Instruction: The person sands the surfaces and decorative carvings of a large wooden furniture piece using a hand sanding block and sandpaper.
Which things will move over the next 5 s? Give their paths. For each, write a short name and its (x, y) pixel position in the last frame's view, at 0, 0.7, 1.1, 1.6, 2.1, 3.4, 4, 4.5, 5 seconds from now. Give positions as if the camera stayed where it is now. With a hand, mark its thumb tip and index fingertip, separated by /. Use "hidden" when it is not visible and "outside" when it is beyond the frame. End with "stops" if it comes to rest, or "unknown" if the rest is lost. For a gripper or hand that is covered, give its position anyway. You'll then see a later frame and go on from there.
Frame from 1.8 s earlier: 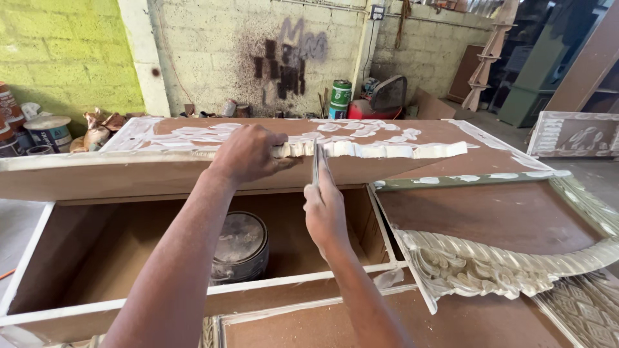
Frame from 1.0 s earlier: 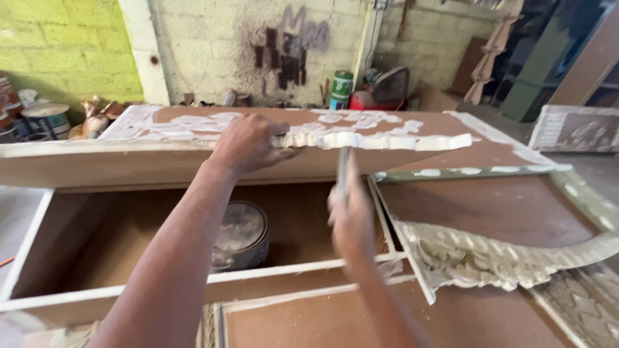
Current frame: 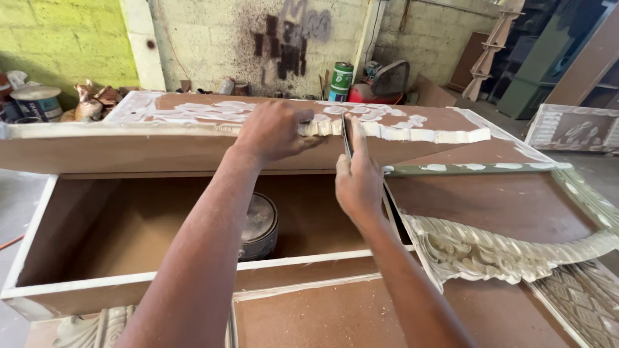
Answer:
folded grey sandpaper: (346, 138) (361, 145) (365, 127) (359, 117) (335, 154) (334, 121) (355, 195) (349, 153) (353, 206)
left hand: (326, 144)/(309, 124) (316, 139)/(308, 116) (317, 139)/(307, 114) (318, 145)/(303, 121) (317, 145)/(298, 123) (314, 143)/(305, 120) (318, 142)/(305, 117) (319, 147)/(303, 118) (315, 145)/(294, 122)
right hand: (346, 160)/(360, 119) (360, 175)/(359, 134) (363, 163)/(350, 121) (362, 153)/(346, 122) (334, 167)/(337, 128) (344, 147)/(347, 105) (359, 206)/(362, 166) (349, 173)/(356, 128) (350, 218)/(357, 178)

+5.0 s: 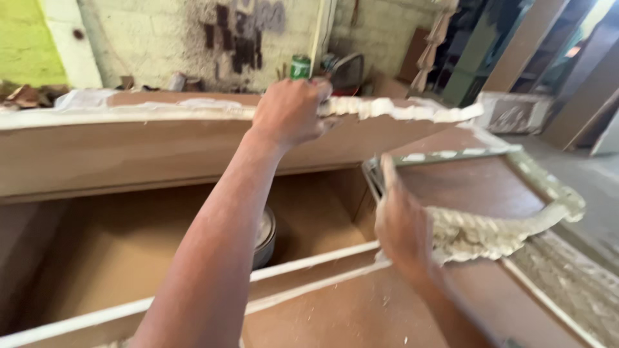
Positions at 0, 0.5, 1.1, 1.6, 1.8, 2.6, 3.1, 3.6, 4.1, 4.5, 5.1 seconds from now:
folded grey sandpaper: (378, 178) (365, 98) (369, 114) (367, 118) (374, 106) (383, 128) (374, 109) (399, 96) (394, 95) (391, 97) (386, 96)
left hand: (335, 119)/(311, 97) (321, 113)/(319, 95) (330, 115)/(320, 93) (340, 120)/(317, 100) (338, 119)/(318, 98) (339, 121)/(318, 92) (325, 119)/(317, 98) (334, 126)/(313, 104) (332, 117)/(314, 99) (336, 113)/(315, 88) (328, 107)/(320, 82)
right hand: (376, 190)/(381, 150) (371, 128)/(381, 84) (370, 133)/(382, 90) (379, 139)/(383, 95) (379, 138)/(383, 91) (388, 163)/(381, 120) (387, 140)/(376, 95) (405, 144)/(409, 92) (390, 111)/(379, 105) (389, 105)/(378, 97) (385, 110)/(384, 88)

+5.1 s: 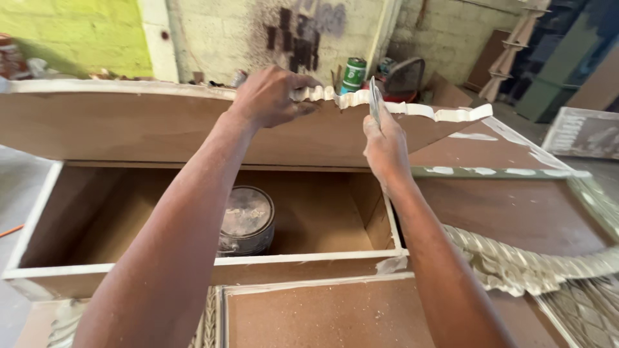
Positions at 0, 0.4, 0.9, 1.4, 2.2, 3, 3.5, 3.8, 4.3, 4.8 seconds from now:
folded grey sandpaper: (374, 103) (366, 104) (363, 102) (402, 123) (358, 87) (383, 84) (351, 85) (378, 120) (393, 108) (396, 124)
left hand: (316, 111)/(313, 87) (316, 110)/(313, 94) (322, 111)/(316, 97) (325, 112)/(318, 95) (324, 117)/(315, 99) (325, 114)/(316, 99) (318, 107)/(315, 98) (324, 117)/(318, 102) (318, 112)/(316, 99) (318, 114)/(311, 101)
right hand: (370, 117)/(376, 96) (364, 114)/(365, 92) (358, 112)/(370, 82) (398, 131)/(395, 106) (356, 114)/(364, 82) (379, 125)/(386, 74) (363, 124)/(364, 72) (380, 158)/(377, 106) (389, 150)/(388, 107) (383, 155)/(394, 108)

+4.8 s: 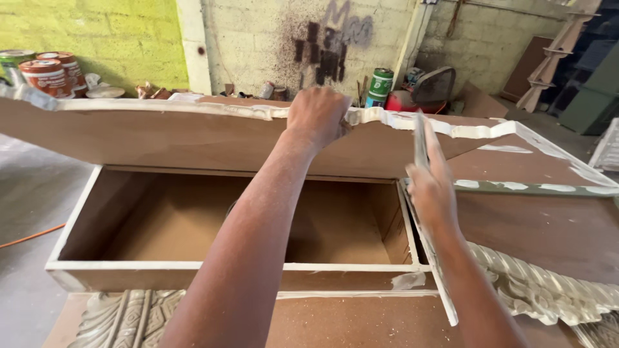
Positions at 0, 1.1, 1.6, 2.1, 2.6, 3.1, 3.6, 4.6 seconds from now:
folded grey sandpaper: (420, 142) (427, 136) (388, 123) (398, 113) (402, 124) (396, 112) (400, 129) (402, 101)
left hand: (341, 128)/(334, 115) (341, 125)/(339, 113) (344, 126)/(340, 109) (345, 128)/(330, 110) (335, 119)/(333, 107) (337, 116)/(333, 107) (344, 122)/(333, 106) (339, 111)/(335, 104)
right hand: (404, 173)/(418, 125) (410, 159)/(422, 129) (386, 151)/(393, 123) (392, 129)/(403, 95) (394, 140)/(402, 109) (391, 130)/(400, 99) (393, 145)/(393, 122) (405, 130)/(409, 94)

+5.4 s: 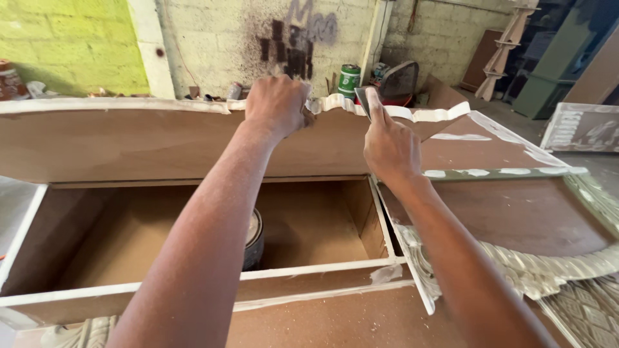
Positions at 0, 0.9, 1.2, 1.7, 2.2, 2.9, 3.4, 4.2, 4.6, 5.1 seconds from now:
folded grey sandpaper: (366, 102) (371, 120) (372, 124) (360, 108) (367, 106) (394, 152) (383, 107) (378, 118) (385, 111) (407, 111)
left hand: (294, 112)/(291, 105) (302, 126)/(292, 108) (307, 129)/(293, 109) (307, 129)/(291, 112) (296, 122)/(295, 110) (301, 124)/(295, 106) (332, 115)/(348, 96) (342, 134)/(330, 118) (338, 125)/(331, 117) (339, 120)/(338, 113)
right hand: (373, 131)/(375, 93) (370, 148)/(378, 105) (369, 151)/(379, 108) (359, 140)/(371, 100) (362, 139)/(373, 98) (389, 177)/(393, 134) (387, 125)/(393, 86) (380, 131)/(377, 121) (388, 132)/(386, 92) (411, 132)/(403, 92)

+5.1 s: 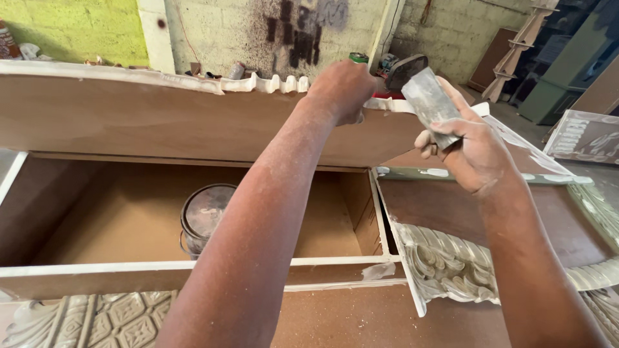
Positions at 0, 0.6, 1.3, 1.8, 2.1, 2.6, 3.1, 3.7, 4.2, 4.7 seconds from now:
folded grey sandpaper: (431, 106) (407, 115) (412, 114) (414, 96) (411, 102) (403, 119) (406, 116) (398, 120) (413, 108) (433, 113)
left hand: (354, 109)/(354, 100) (355, 106)/(355, 103) (354, 105)/(355, 102) (355, 102)/(357, 100) (357, 106)/(353, 99) (358, 107)/(353, 98) (353, 106)/(349, 98) (353, 105)/(347, 101) (352, 103)/(346, 99) (350, 94)/(339, 98)
right hand: (433, 130)/(429, 85) (413, 148)/(413, 96) (417, 137)/(404, 95) (420, 116)/(415, 77) (418, 125)/(409, 81) (415, 138)/(412, 89) (403, 139)/(415, 91) (407, 143)/(419, 90) (409, 138)/(413, 88) (425, 140)/(435, 99)

